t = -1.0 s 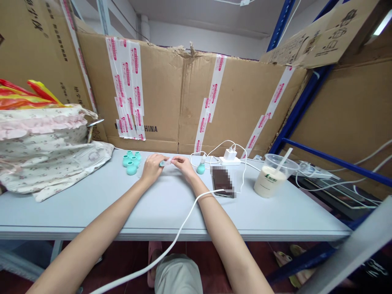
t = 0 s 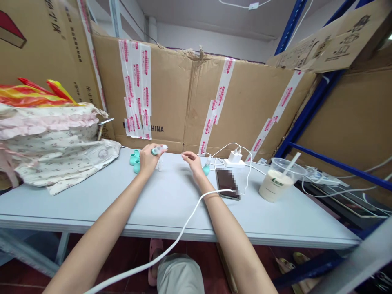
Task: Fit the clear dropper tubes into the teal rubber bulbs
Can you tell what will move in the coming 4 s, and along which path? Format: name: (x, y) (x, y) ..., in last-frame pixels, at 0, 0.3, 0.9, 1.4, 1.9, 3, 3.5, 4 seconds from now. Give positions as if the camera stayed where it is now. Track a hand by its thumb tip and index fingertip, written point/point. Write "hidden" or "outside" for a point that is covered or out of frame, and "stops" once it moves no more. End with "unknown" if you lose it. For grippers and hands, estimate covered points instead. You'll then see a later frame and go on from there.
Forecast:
teal rubber bulb dropper: (155, 151) (134, 145) (134, 145) (135, 146) (137, 146) (149, 150) (150, 151) (156, 154)
left hand: (162, 150)/(162, 148) (143, 141)/(142, 139) (143, 141)/(143, 141) (144, 141)/(143, 141) (145, 143)/(145, 143) (152, 144)/(148, 143) (152, 143)/(150, 145) (159, 145)/(158, 150)
right hand: (182, 155)/(182, 155) (167, 158)/(166, 158) (154, 164)/(156, 162) (154, 166)/(156, 164) (156, 152)/(154, 151) (160, 172)/(160, 169) (161, 173)/(162, 170) (169, 161)/(169, 158)

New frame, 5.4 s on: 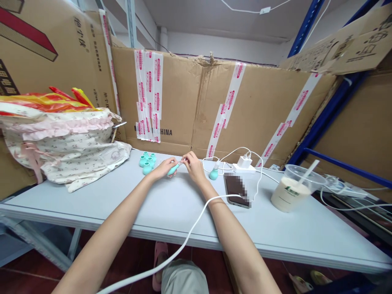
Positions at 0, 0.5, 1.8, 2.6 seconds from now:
teal rubber bulb dropper: (173, 169) (173, 169) (153, 151) (151, 147)
left hand: (180, 161)/(177, 166) (179, 162)/(176, 167) (153, 143)/(150, 144) (157, 145)/(153, 142)
right hand: (183, 160)/(181, 160) (181, 163)/(180, 164) (164, 174)/(165, 174) (162, 162)/(163, 161)

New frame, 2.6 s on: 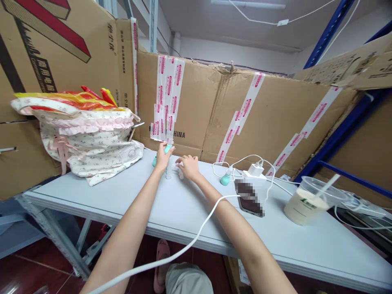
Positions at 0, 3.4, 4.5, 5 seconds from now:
teal rubber bulb dropper: (167, 149) (155, 168) stops
teal rubber bulb dropper: (225, 180) (224, 180) (185, 172) (186, 165)
left hand: (174, 147)/(170, 144) (154, 153)/(151, 156) (199, 167)/(197, 171) (199, 166)/(196, 159)
right hand: (177, 163)/(177, 163) (232, 169)/(227, 166) (197, 159)/(198, 157) (202, 156)/(196, 161)

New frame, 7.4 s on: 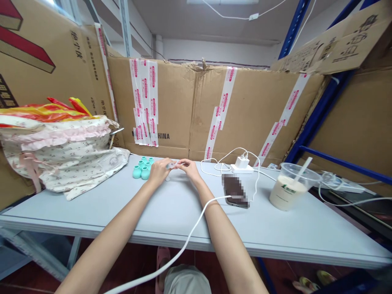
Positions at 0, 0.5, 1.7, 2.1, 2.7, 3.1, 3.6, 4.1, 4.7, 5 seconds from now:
teal rubber bulb dropper: (168, 167) (169, 167) (147, 156) (147, 156) (148, 157) (159, 162) (156, 162) (154, 161) (158, 165) (164, 171)
left hand: (176, 165)/(175, 165) (174, 165)/(176, 166) (157, 152)/(155, 153) (155, 152)/(153, 154) (157, 154)/(155, 156) (168, 163)/(163, 166) (156, 152)/(153, 154) (155, 149)/(156, 152) (161, 151)/(164, 156) (171, 158)/(172, 166)
right hand: (176, 165)/(178, 164) (177, 163)/(178, 164) (162, 172)/(161, 172) (161, 173)/(162, 172) (162, 166)/(163, 166) (167, 165)/(167, 164) (169, 180)/(170, 176) (168, 182)/(169, 180) (174, 165)/(175, 163) (174, 163)/(173, 164)

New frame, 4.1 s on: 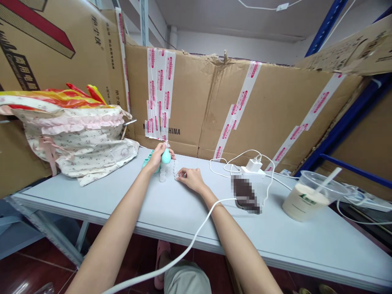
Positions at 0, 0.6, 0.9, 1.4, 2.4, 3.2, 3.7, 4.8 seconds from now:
teal rubber bulb dropper: (166, 156) (169, 160) (176, 167) (176, 168) (173, 168) (159, 148) (158, 147) (137, 142)
left hand: (168, 144)/(168, 147) (174, 146)/(176, 152) (183, 154)/(184, 163) (184, 156)/(186, 164) (182, 156)/(183, 163) (159, 141)/(155, 139) (161, 142)/(160, 137) (142, 139)/(140, 139)
right hand: (177, 178)/(178, 176) (186, 161)/(187, 160) (187, 160)/(185, 160) (189, 159)/(186, 161) (185, 160)/(185, 162) (169, 174)/(169, 173) (170, 164)/(170, 164) (175, 162)/(173, 162)

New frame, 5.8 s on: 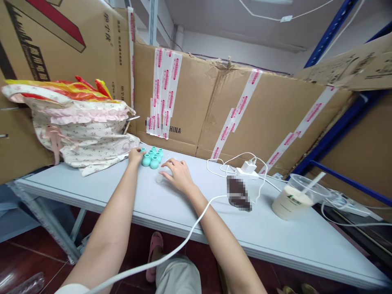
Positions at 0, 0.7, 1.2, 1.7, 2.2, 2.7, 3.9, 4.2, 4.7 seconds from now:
clear dropper tube: hidden hidden hidden hidden hidden hidden (170, 135) (173, 135) (178, 139)
left hand: (146, 152)/(144, 150) (150, 141)/(152, 136) (157, 151)/(161, 146) (156, 150)/(161, 146) (153, 149)/(159, 145) (150, 147)/(157, 143) (172, 139)/(174, 133) (175, 137)/(178, 132) (178, 138)/(184, 136)
right hand: (161, 173)/(162, 166) (211, 170)/(206, 162) (205, 175)/(199, 167) (167, 181)/(167, 175) (166, 181)/(163, 172) (158, 183)/(157, 176) (169, 168)/(168, 167) stops

